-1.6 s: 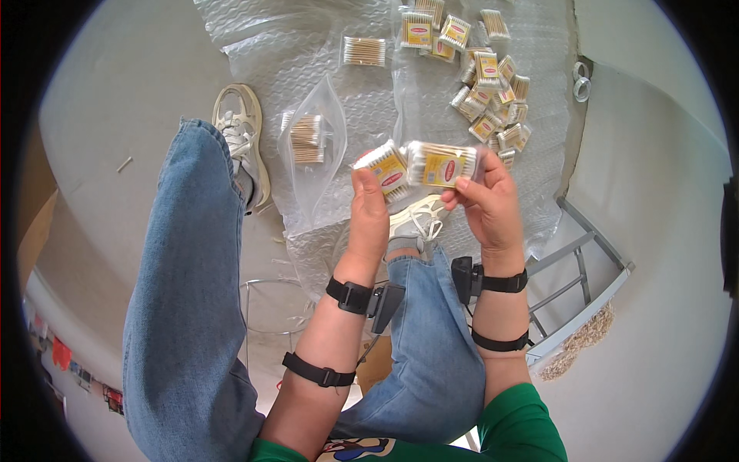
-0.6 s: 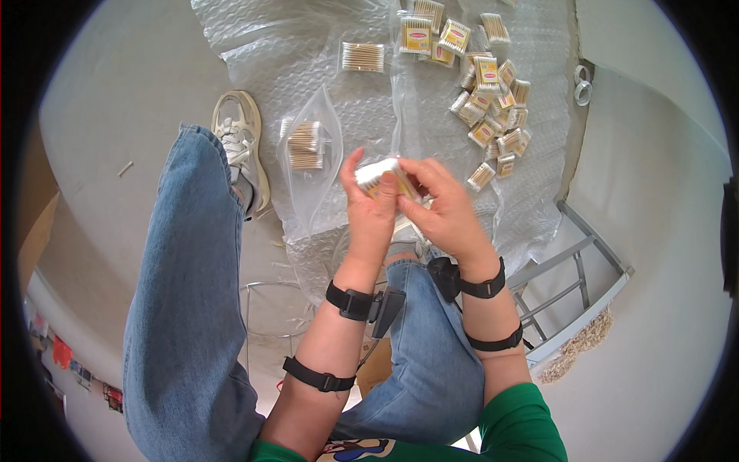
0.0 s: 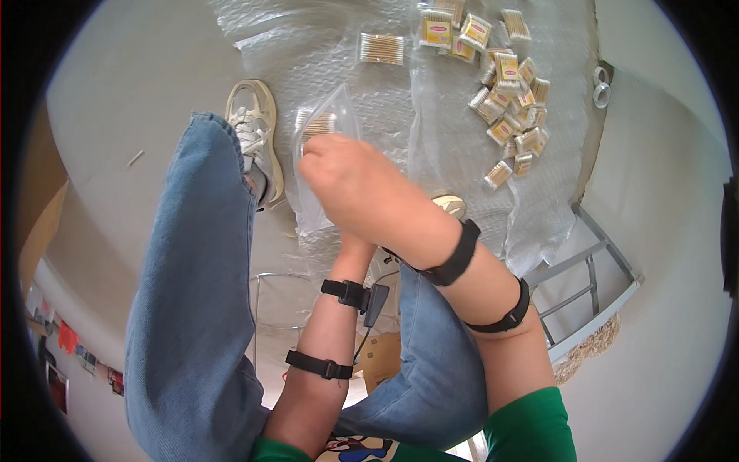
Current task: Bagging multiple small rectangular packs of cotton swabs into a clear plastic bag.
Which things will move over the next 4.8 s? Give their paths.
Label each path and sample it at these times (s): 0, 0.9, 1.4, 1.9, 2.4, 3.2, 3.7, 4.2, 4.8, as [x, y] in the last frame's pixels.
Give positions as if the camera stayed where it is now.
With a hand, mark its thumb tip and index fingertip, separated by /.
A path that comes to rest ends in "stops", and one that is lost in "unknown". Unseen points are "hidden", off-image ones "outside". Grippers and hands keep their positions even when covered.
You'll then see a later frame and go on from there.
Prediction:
clear plastic zip bag: [327, 127] [365, 155] [367, 154] [365, 155] [346, 141] stops
stack of cotton swab packs: hidden hidden hidden hidden [405, 213] [408, 269] [313, 355] [282, 319] [303, 351]
yellow-label cotton swab pack: [381, 49] [381, 49] [381, 49] [381, 49] [395, 51] [543, 235] [361, 330] [360, 313] [339, 322]
bundle of cotton swab packs: [316, 125] [335, 115] [335, 117] [328, 123] [332, 131] stops
left hand: [392, 200]/[372, 180] [403, 211]/[395, 201] [395, 204]/[390, 196] [401, 211]/[386, 190] [414, 202]/[400, 184] [400, 263]/[405, 240] [324, 375]/[330, 333] [291, 340]/[284, 289] [321, 371]/[301, 329]
right hand: [327, 171]/[321, 167] [343, 150]/[345, 137] [337, 140]/[336, 133] [341, 151]/[329, 138] [419, 55]/[419, 36] [510, 214]/[522, 198] [362, 312]/[365, 297] [355, 295]/[362, 284] [329, 312]/[346, 295]

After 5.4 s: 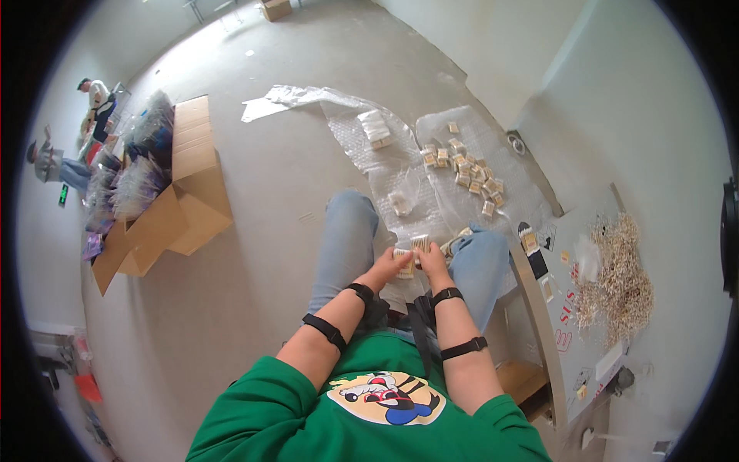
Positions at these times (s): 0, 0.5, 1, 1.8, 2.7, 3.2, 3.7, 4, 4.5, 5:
stack of cotton swab packs: [403, 262] [394, 237] [402, 232] [413, 246] [431, 175] [428, 179] [434, 174] [433, 178] [437, 179] [426, 170]
yellow-label cotton swab pack: [421, 246] [440, 232] [450, 237] hidden hidden hidden hidden hidden hidden hidden
left hand: [411, 252]/[403, 254] [374, 214]/[400, 216] [388, 209]/[401, 202] [410, 231]/[413, 225] [428, 171]/[414, 163] [423, 175]/[422, 176] [441, 172]/[414, 165] [442, 175]/[416, 172] [442, 173]/[431, 176] [432, 163]/[425, 165]
right hand: [415, 249]/[421, 249] [437, 238]/[441, 228] [453, 240]/[457, 230] [413, 249]/[427, 218] [432, 179]/[443, 172] [423, 183]/[440, 173] [451, 164]/[443, 177] [441, 171]/[439, 178] [442, 172]/[445, 174] [433, 157]/[435, 163]

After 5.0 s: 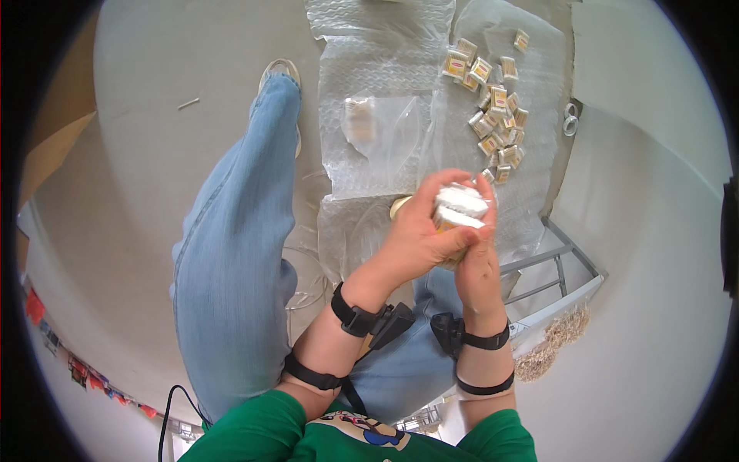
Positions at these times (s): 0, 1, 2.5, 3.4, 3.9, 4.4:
stack of cotton swab packs: [460, 213] [371, 186] [383, 186] [376, 173] [393, 172] [378, 177]
yellow-label cotton swab pack: [470, 82] hidden [469, 76] [412, 177] [401, 185] hidden
left hand: [486, 240]/[466, 179] [340, 164]/[359, 157] [383, 176]/[370, 158] [390, 176]/[361, 153] [397, 194]/[364, 143] [375, 182]/[338, 161]
right hand: [499, 229]/[487, 182] [451, 76]/[455, 69] [464, 88]/[464, 80] [414, 189]/[412, 157] [400, 209]/[402, 150] [397, 205]/[413, 142]

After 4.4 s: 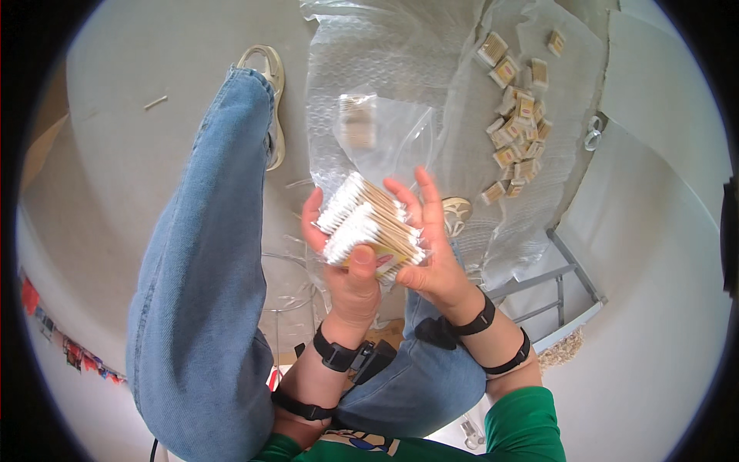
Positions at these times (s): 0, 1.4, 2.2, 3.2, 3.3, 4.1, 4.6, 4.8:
stack of cotton swab packs: [368, 229] [432, 241] [433, 251] [437, 236] [438, 234] [469, 201] [465, 205] [468, 207]
left hand: [362, 252]/[319, 194] [416, 299]/[370, 185] [389, 299]/[416, 244] [430, 290]/[425, 263] [424, 285]/[416, 257] [460, 285]/[472, 244] [455, 277]/[453, 235] [457, 281]/[452, 243]
right hand: [391, 276]/[417, 171] [419, 303]/[465, 169] [434, 309]/[452, 177] [428, 293]/[464, 173] [426, 290]/[471, 173] [504, 242]/[477, 156] stops

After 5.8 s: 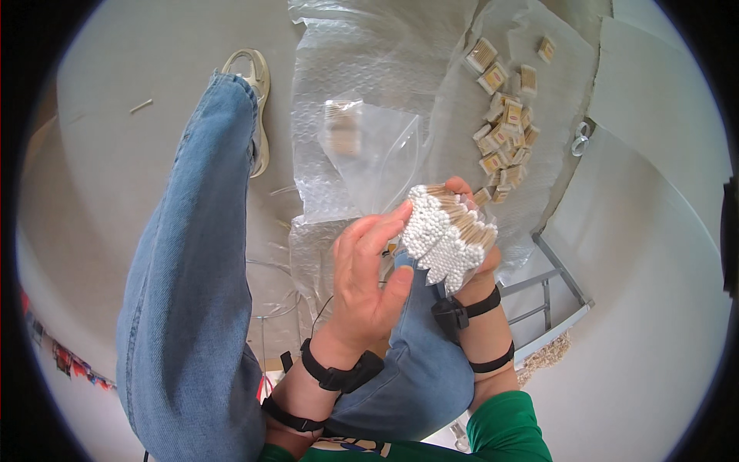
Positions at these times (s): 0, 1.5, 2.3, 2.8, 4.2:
clear plastic zip bag: [373, 150] [341, 140] [337, 154] [337, 165] [315, 203]
stack of cotton swab packs: [448, 234] [381, 184] [384, 188] [363, 179] [294, 196]
bundle of cotton swab packs: [343, 127] [343, 127] [329, 143] [324, 143] [294, 216]
left hand: [409, 264]/[399, 223] [362, 223]/[351, 184] [319, 213]/[346, 185] [352, 226]/[350, 209] [263, 195]/[261, 189]
right hand: [475, 258]/[447, 181] [383, 210]/[391, 144] [385, 191]/[385, 156] [354, 185]/[360, 162] [297, 194]/[295, 179]

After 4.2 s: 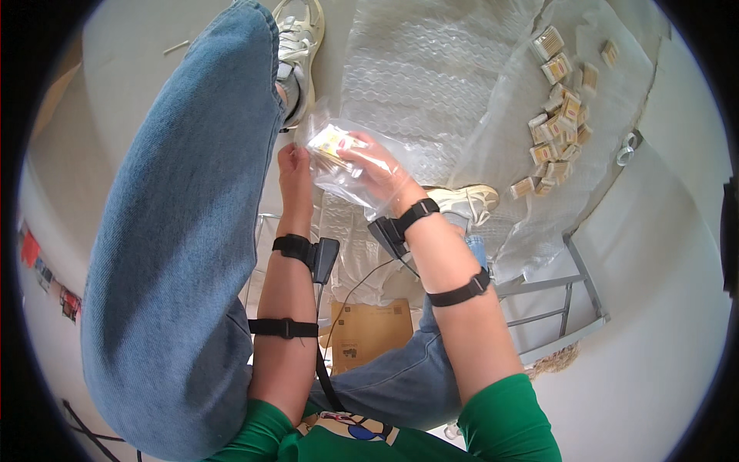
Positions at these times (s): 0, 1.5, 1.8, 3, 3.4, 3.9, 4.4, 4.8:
clear plastic zip bag: [358, 164] [433, 185] [502, 276] [326, 411] [328, 397] [324, 412] [331, 414] [322, 405]
stack of cotton swab packs: [336, 154] [418, 170] [503, 265] [323, 444] [319, 417] [315, 436] [316, 421] [315, 406]
bundle of cotton swab packs: [330, 176] [391, 182] [435, 225] [340, 351] [343, 347] [327, 356] [345, 376] [334, 371]
left hand: [301, 148]/[299, 142] [397, 127]/[396, 126] [495, 187]/[497, 156] [326, 389]/[329, 384] [332, 385]/[331, 378] [327, 396]/[321, 386] [345, 414]/[336, 405] [339, 414]/[328, 401]
right hand: [340, 151]/[339, 136] [422, 176]/[411, 146] [513, 295]/[512, 213] [305, 450]/[325, 438] [308, 419]/[323, 415] [311, 432]/[326, 438] [304, 421]/[339, 419] [303, 412]/[323, 401]

